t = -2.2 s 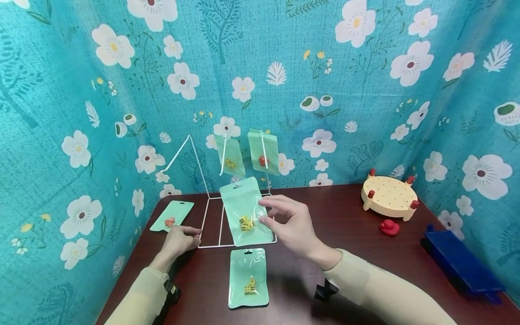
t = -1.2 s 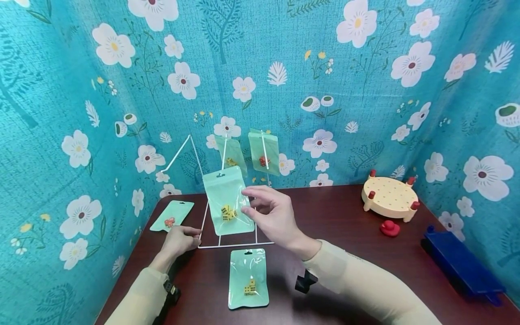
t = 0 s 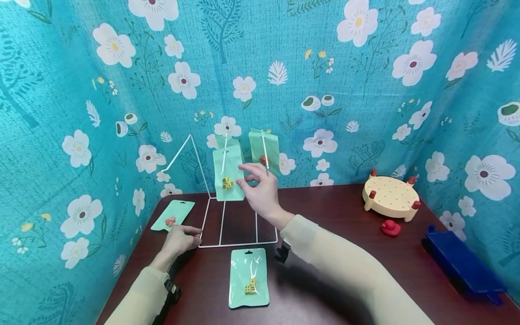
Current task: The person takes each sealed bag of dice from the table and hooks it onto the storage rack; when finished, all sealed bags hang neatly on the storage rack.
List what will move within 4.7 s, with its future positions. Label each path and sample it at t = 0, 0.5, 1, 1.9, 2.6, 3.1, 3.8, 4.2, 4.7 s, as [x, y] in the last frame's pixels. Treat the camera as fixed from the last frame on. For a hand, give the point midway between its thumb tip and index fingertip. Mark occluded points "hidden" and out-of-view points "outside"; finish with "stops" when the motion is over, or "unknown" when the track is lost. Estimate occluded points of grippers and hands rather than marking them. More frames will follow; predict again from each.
mint green bag of yellow dice: [229, 174] [229, 167] [230, 163] [231, 158] stops
left hand: [204, 237] [204, 237] [204, 237] [204, 237] [183, 217] [176, 217] [174, 220] [171, 221] [174, 215]
right hand: [241, 173] [241, 165] [241, 167] [277, 211] [278, 225] stops

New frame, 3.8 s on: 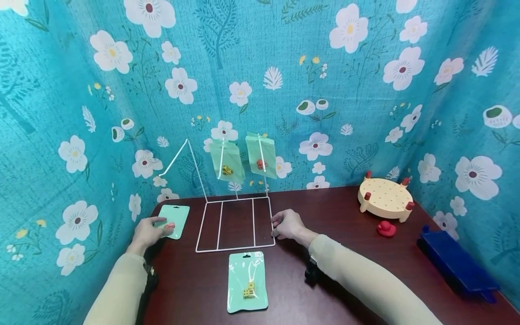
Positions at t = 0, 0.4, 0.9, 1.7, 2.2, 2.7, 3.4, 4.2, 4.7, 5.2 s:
mint green bag of red dice: [171, 221] [174, 221] [176, 213] [170, 210] [167, 212] [162, 207] [169, 196] [172, 186] [176, 177] [179, 171]
left hand: [171, 225] [168, 226] [171, 220] [168, 219] [165, 221] [160, 218] [166, 209] [171, 196] [175, 187] [177, 181]

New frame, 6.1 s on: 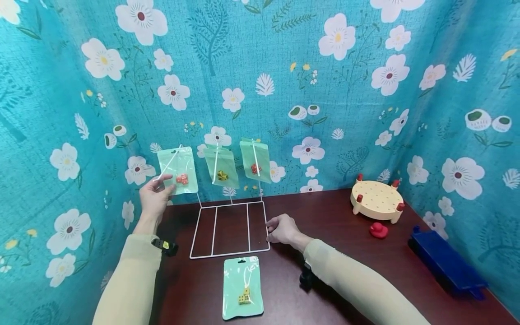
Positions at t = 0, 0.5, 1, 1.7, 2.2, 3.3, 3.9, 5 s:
mint green bag of yellow dice: [242, 287] [242, 287] [242, 287] [242, 286] [245, 287] [238, 273] [212, 249] [176, 221]
left hand: [177, 180] [177, 184] [192, 220] [238, 277] [238, 280] [229, 256] [203, 237] [158, 207]

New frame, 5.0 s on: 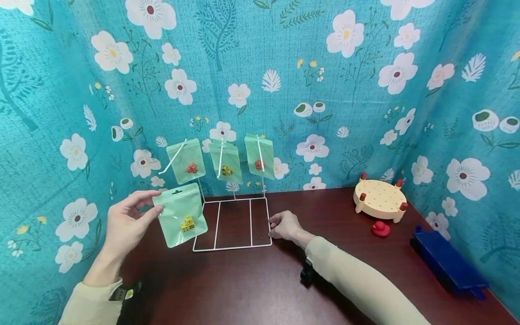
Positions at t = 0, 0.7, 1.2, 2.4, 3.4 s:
mint green bag of yellow dice: [180, 215] [168, 199] [168, 196] [176, 180] [183, 170]
left hand: [164, 200] [148, 184] [149, 179] [163, 162] [170, 156]

